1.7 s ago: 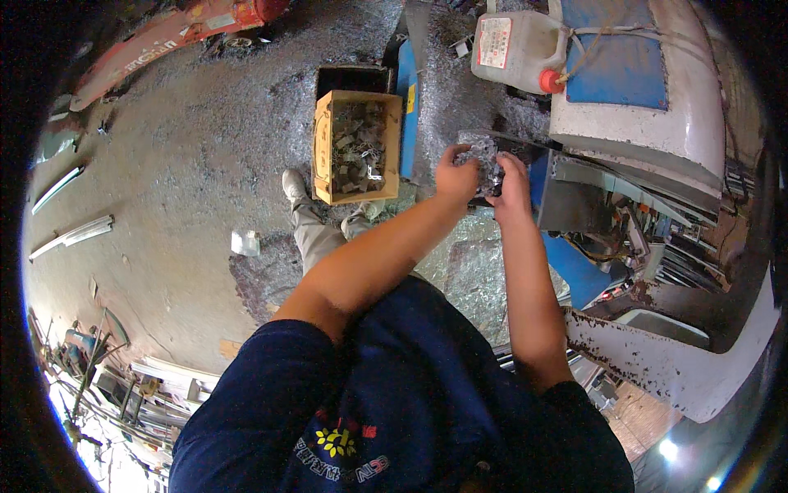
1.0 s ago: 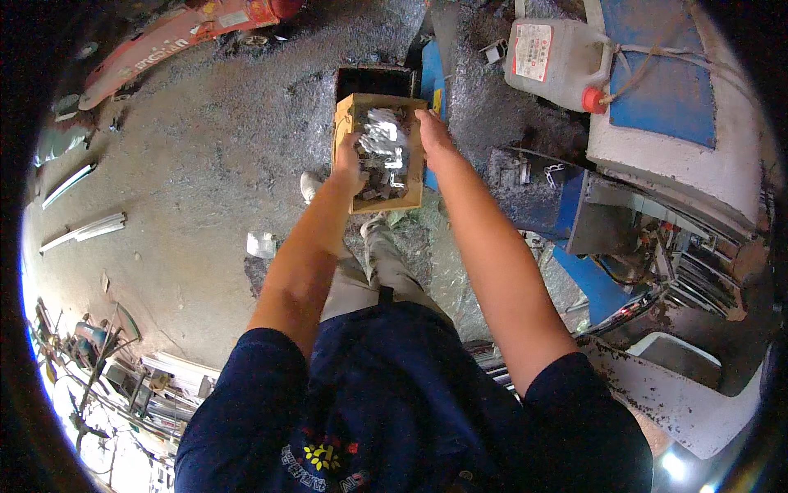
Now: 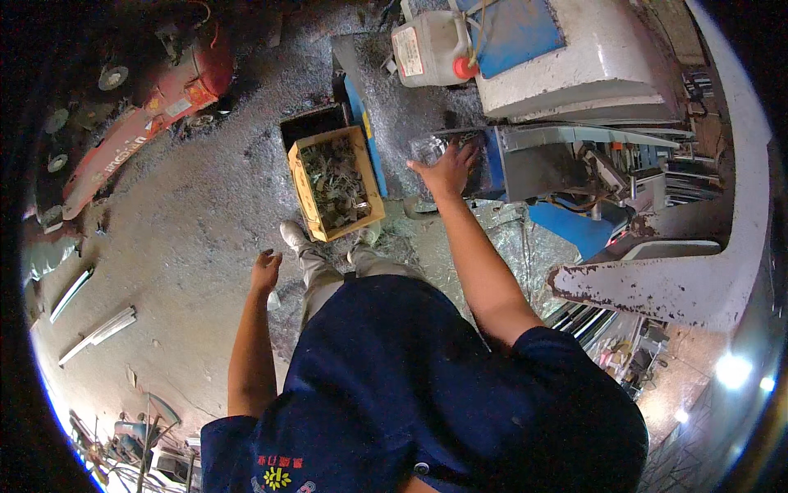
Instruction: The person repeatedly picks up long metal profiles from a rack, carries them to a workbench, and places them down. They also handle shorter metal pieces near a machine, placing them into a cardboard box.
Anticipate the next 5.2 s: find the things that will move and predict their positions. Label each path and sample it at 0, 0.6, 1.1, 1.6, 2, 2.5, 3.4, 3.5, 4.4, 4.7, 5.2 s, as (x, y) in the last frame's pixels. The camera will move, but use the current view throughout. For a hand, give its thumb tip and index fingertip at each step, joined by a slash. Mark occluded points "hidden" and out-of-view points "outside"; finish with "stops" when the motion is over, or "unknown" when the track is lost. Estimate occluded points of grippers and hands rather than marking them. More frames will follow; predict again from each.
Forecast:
few small metal offcuts: (453, 145) (442, 149) (438, 152) (454, 154) (446, 156) (332, 156) hidden hidden hidden hidden hidden
row of cut aluminum profile pieces: (539, 134) (539, 134) (539, 134) (539, 134) (539, 134) (539, 134) (534, 133) (537, 138) (508, 137) (485, 140) (484, 143)
left hand: (280, 255)/(272, 250) (267, 265)/(260, 260) (260, 263)/(252, 260) (263, 266)/(256, 262) (265, 267)/(257, 263) (247, 283)/(242, 278) (486, 179)/(470, 154) (485, 178)/(468, 153) (484, 158)/(461, 143) (456, 153)/(445, 146) (430, 144)/(423, 139)
right hand: (413, 164)/(458, 139) (438, 159)/(459, 143) (441, 162)/(456, 147) (446, 158)/(458, 146) (439, 164)/(444, 155) (330, 169)/(338, 158) (544, 135)/(557, 138) (543, 135)/(555, 137) (543, 134)/(549, 133) (538, 140)/(538, 140) (541, 154)/(539, 153)

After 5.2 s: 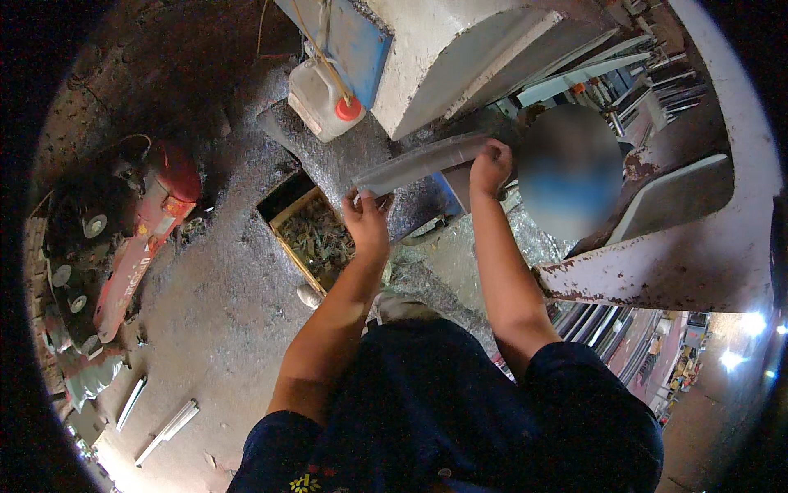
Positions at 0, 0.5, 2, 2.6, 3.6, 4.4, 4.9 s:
row of cut aluminum profile pieces: (422, 163) (420, 168) (392, 193) (393, 193) (389, 211) (376, 313) (470, 437)
left hand: (365, 191)/(360, 186) (351, 196)/(347, 189) (297, 233)/(299, 205) (301, 231)/(297, 201) (289, 247)/(312, 205) (272, 297)/(301, 269) (426, 391)/(447, 384)
right hand: (492, 143)/(490, 142) (508, 151)/(496, 148) (497, 165)/(470, 144) (502, 164)/(478, 138) (497, 177)/(476, 149) (482, 307)/(474, 281) (493, 450)/(505, 435)

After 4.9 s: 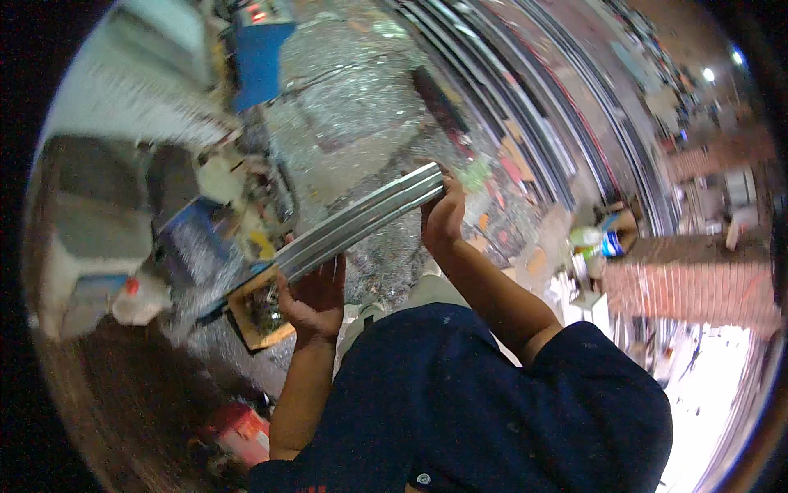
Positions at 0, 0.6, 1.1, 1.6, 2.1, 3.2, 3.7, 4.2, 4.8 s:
row of cut aluminum profile pieces: (361, 219) (581, 220) (618, 228) (653, 210) (671, 201) (673, 122) (656, 87) (641, 57) (608, 12)
left hand: (279, 267)/(293, 238) (552, 194)/(556, 188) (613, 190)/(613, 197) (651, 176)/(651, 184) (672, 174)/(671, 182) (669, 105)/(670, 109) (652, 77)/(652, 79) (636, 49)/(635, 50) (603, 4)/(603, 8)
right hand: (445, 178)/(426, 160) (612, 244)/(607, 227) (629, 268)/(628, 257) (661, 248)/(659, 241) (674, 233)/(673, 227) (681, 140)/(678, 135) (664, 97)/(660, 93) (648, 64)/(644, 60) (616, 19)/(612, 15)

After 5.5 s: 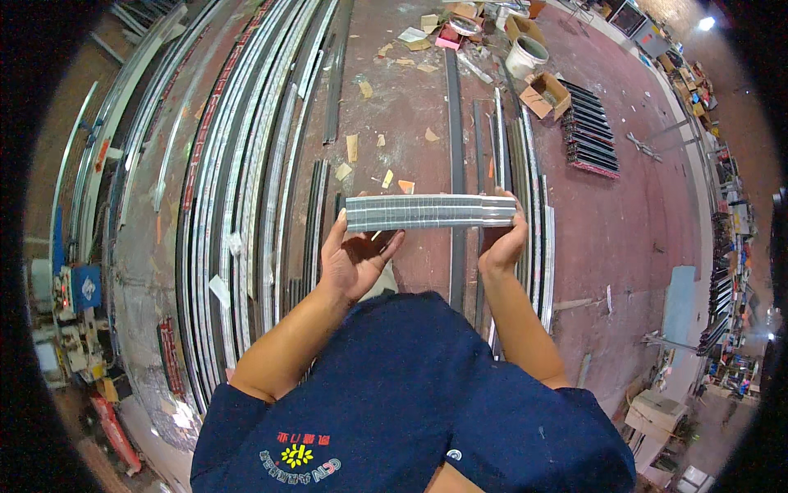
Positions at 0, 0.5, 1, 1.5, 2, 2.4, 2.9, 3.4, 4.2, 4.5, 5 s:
row of cut aluminum profile pieces: (430, 211) (431, 35) outside outside outside outside outside outside outside stops
left hand: (344, 213)/(367, 199) (372, 18)/(388, 23) outside outside outside outside outside outside outside stops
right hand: (520, 213)/(503, 190) (498, 51)/(487, 44) outside outside outside outside outside outside outside/(456, 1) stops

